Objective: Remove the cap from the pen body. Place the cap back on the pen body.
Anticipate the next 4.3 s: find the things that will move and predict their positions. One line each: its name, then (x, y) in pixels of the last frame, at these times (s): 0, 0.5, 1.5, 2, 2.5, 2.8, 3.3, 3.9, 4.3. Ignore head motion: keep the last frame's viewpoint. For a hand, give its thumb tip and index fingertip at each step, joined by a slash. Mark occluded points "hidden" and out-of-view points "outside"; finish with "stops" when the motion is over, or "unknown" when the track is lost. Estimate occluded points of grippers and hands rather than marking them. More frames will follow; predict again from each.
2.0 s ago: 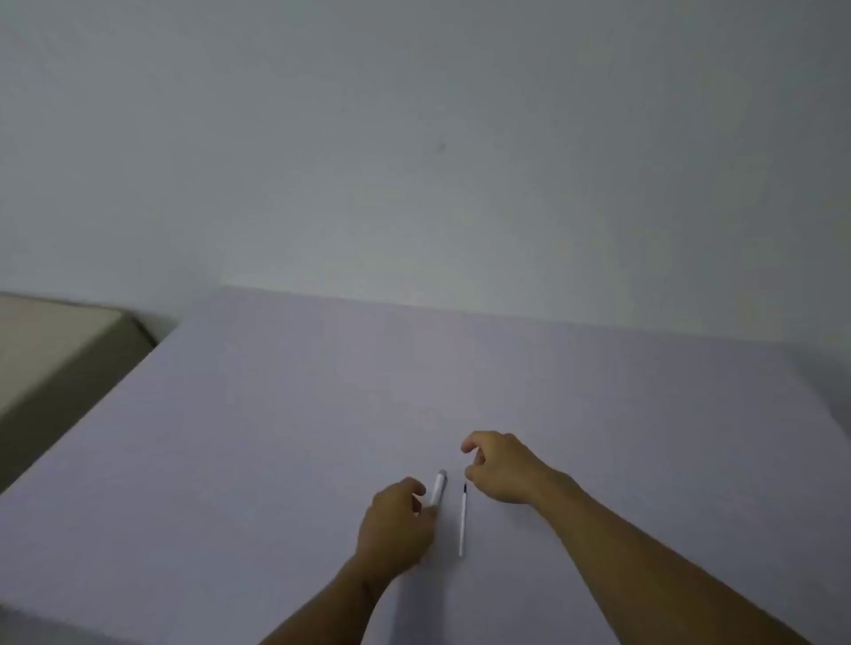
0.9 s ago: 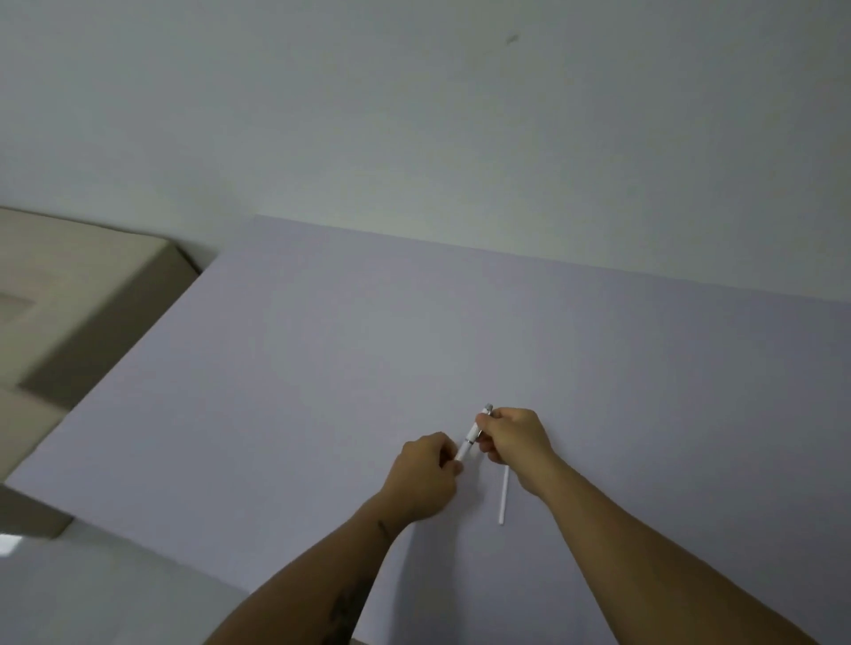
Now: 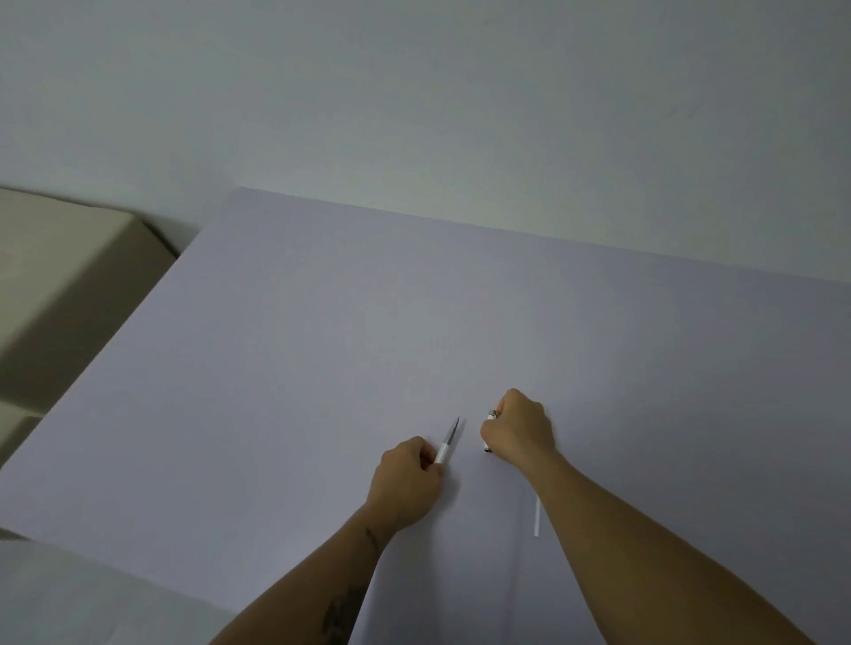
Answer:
white pen barrel: (439, 460) (478, 454) (546, 489) (519, 501) (489, 498) (482, 496) (491, 496) (490, 484) (489, 486)
silver metal pen tip: (452, 431) (497, 426) (569, 457) (548, 455) (518, 454) (509, 450) (518, 447) (517, 435) (517, 439)
left hand: (432, 463)/(437, 466) (479, 459)/(473, 459) (543, 492)/(547, 499) (519, 489)/(524, 495) (490, 495)/(496, 496) (486, 494)/(488, 498) (495, 489)/(499, 491) (493, 479)/(497, 479) (492, 481)/(496, 482)
right hand: (495, 422)/(500, 416) (514, 431)/(504, 431) (568, 456)/(554, 459) (549, 450)/(530, 452) (519, 455)/(499, 451) (507, 451)/(498, 459) (510, 442)/(505, 450) (519, 433)/(502, 434) (519, 436)/(503, 435)

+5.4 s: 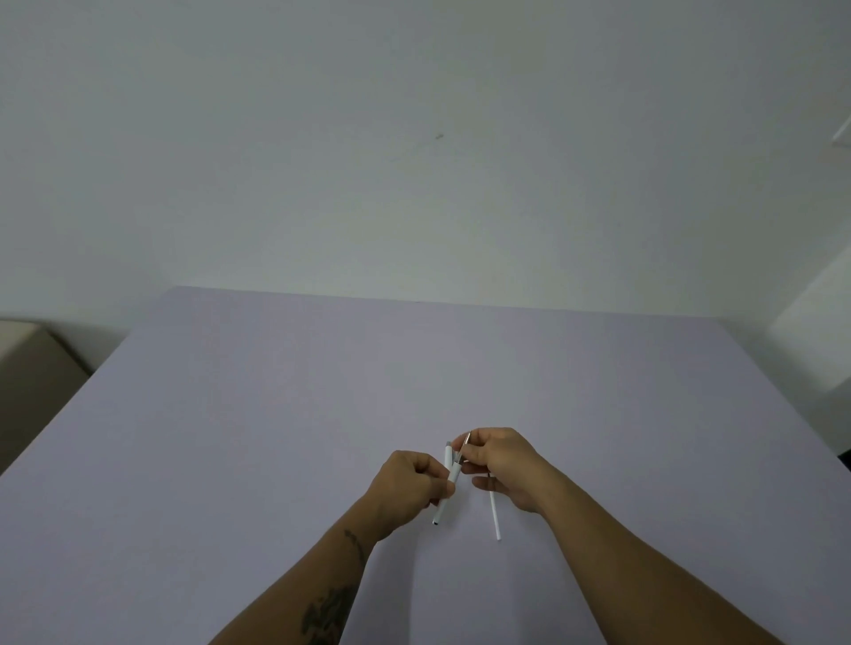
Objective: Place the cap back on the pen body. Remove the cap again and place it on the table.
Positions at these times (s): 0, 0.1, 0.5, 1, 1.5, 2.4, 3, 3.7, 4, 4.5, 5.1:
white pen barrel: (447, 493) (447, 493) (447, 492) (446, 493) (448, 492) (450, 493) (449, 495) (449, 497) (436, 504) (403, 515) (415, 513)
silver metal pen tip: (465, 447) (465, 447) (464, 446) (466, 448) (467, 446) (470, 449) (469, 451) (472, 450) (474, 436) (462, 471) (458, 466)
clear pen refill: hidden hidden hidden hidden hidden hidden hidden hidden (456, 460) (412, 473) (423, 472)
left hand: (449, 488)/(452, 487) (450, 488)/(453, 487) (449, 487)/(453, 487) (450, 488)/(453, 487) (450, 486)/(453, 486) (455, 488)/(456, 488) (452, 491)/(455, 490) (453, 492)/(455, 492) (438, 502)/(440, 500) (405, 509)/(404, 512) (416, 507)/(417, 510)
right hand: (465, 449)/(451, 448) (461, 450)/(453, 445) (458, 449)/(456, 443) (465, 450)/(454, 451) (465, 448)/(453, 448) (465, 450)/(457, 454) (466, 451)/(459, 455) (475, 450)/(461, 450) (473, 431)/(466, 435) (472, 475)/(474, 486) (463, 465)/(467, 467)

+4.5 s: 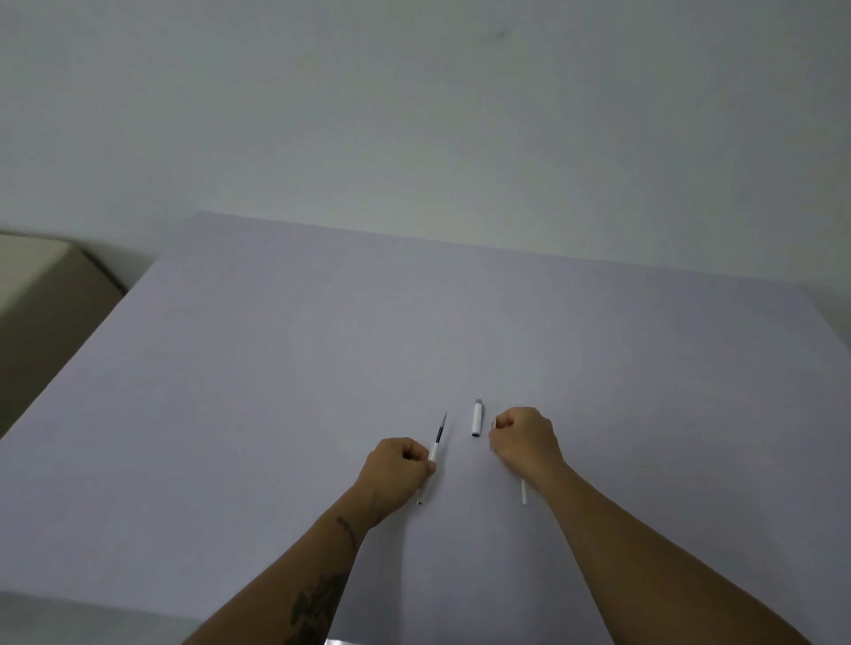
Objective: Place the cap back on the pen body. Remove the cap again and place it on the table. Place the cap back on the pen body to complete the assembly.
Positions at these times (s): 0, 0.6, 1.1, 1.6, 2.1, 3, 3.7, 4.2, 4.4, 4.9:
white pen barrel: (428, 472) (440, 471) (471, 477) (493, 481) (493, 476) (474, 484) (467, 489) (464, 479) (461, 481) (468, 470)
white pen refill with black tip: (524, 489) (524, 489) (524, 489) (524, 489) (524, 489) (530, 453) (506, 430) (498, 442) (494, 450) (488, 449)
clear pen refill: (440, 431) (451, 430) (487, 443) (566, 439) (548, 468) (538, 435) hidden hidden hidden hidden
left hand: (430, 466)/(429, 470) (441, 464)/(442, 468) (474, 468)/(476, 472) (496, 477)/(496, 481) (493, 472)/(495, 477) (475, 477)/(476, 484) (466, 484)/(472, 491) (462, 475)/(469, 482) (459, 478)/(466, 482) (466, 468)/(470, 471)
right hand: (503, 438)/(504, 449) (493, 426)/(498, 428) (488, 442)/(483, 445) (570, 425)/(562, 430) (552, 451)/(548, 447) (519, 463)/(524, 461) (503, 429)/(506, 443) (493, 445)/(495, 460) (489, 438)/(487, 448) (484, 438)/(480, 440)

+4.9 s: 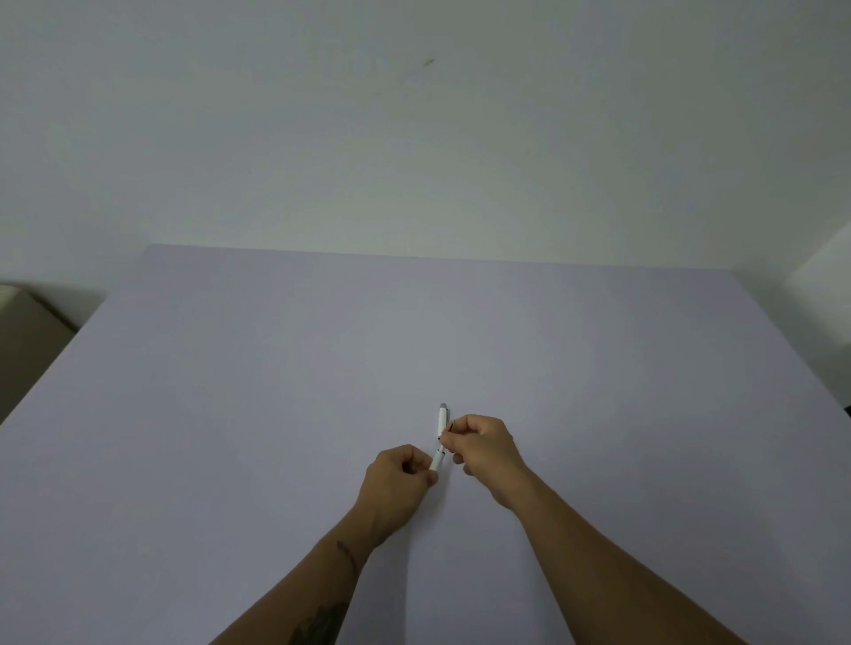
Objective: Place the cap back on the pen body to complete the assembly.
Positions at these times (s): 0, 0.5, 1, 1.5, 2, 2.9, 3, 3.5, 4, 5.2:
white pen barrel: (432, 472) (420, 462) (410, 466) (413, 467) (417, 478) (425, 483) (421, 490) (424, 490) (422, 486) (425, 477)
silver metal pen tip: (451, 432) (451, 432) (449, 427) (450, 402) (447, 428) (446, 451) (446, 451) (447, 448) (443, 442) (446, 434)
white pen refill with black tip: (443, 446) (433, 421) (420, 418) (424, 428) (431, 452) hidden hidden hidden hidden hidden
left hand: (430, 470)/(434, 473) (424, 457)/(423, 460) (410, 459)/(411, 461) (413, 467)/(414, 470) (413, 477)/(421, 478) (420, 482)/(431, 482) (420, 484)/(431, 484) (423, 484)/(434, 483) (422, 480)/(431, 479) (427, 471)/(432, 470)
right hand: (445, 438)/(442, 441) (461, 438)/(464, 424) (453, 440)/(459, 424) (454, 405)/(442, 407) (453, 421)/(444, 434) (443, 446)/(451, 454) (440, 446)/(449, 456) (439, 448)/(446, 454) (444, 441)/(439, 443) (440, 431)/(448, 439)

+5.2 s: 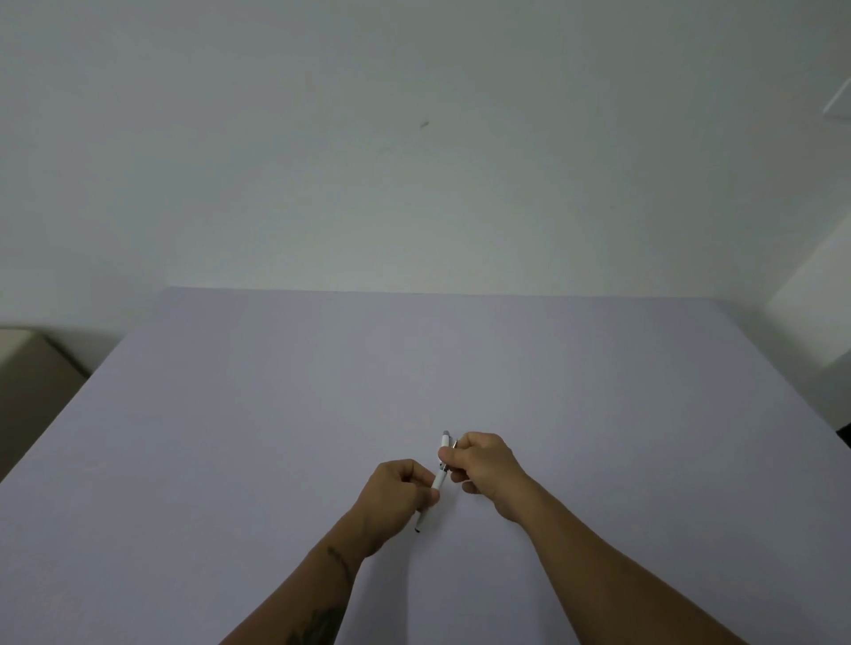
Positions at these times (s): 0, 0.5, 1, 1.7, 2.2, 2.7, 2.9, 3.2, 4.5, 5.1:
right hand: (444, 454)/(452, 462) (441, 452)/(453, 461) (444, 452)/(451, 459) (443, 446)/(442, 453) (442, 448)/(445, 456) (453, 451)/(437, 445) (450, 447)/(446, 453) (446, 443)/(441, 448) (449, 452)/(448, 456) (450, 447)/(455, 454)

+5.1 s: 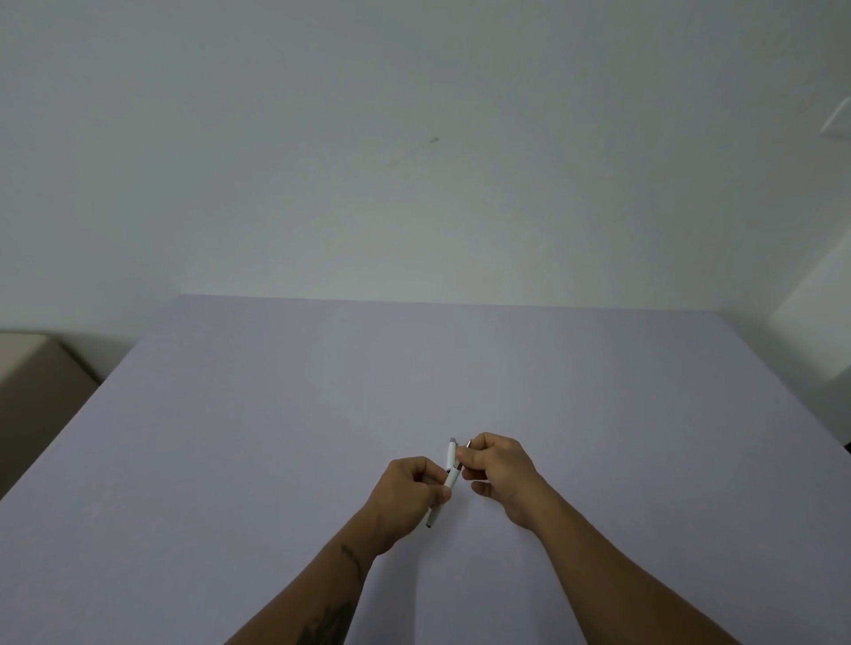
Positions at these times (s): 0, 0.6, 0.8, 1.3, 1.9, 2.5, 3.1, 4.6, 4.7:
white pen barrel: (443, 497) (444, 497) (449, 500) (455, 504) (453, 499) (441, 491) (434, 478) (400, 475) (401, 477)
silver metal pen tip: (464, 455) (467, 454) (472, 457) (477, 461) (476, 458) (463, 450) (454, 446) (406, 446) (408, 449)
left hand: (446, 490)/(452, 489) (448, 491)/(452, 488) (452, 491)/(458, 491) (457, 495)/(464, 494) (456, 490)/(460, 491) (444, 485)/(447, 482) (433, 477)/(438, 476) (398, 477)/(403, 476) (399, 479)/(405, 478)
right hand: (458, 452)/(463, 459) (460, 452)/(457, 457) (465, 453)/(469, 463) (466, 453)/(472, 465) (464, 454)/(479, 467) (455, 447)/(461, 456) (447, 442)/(458, 453) (449, 451)/(451, 440) (447, 442)/(442, 434)

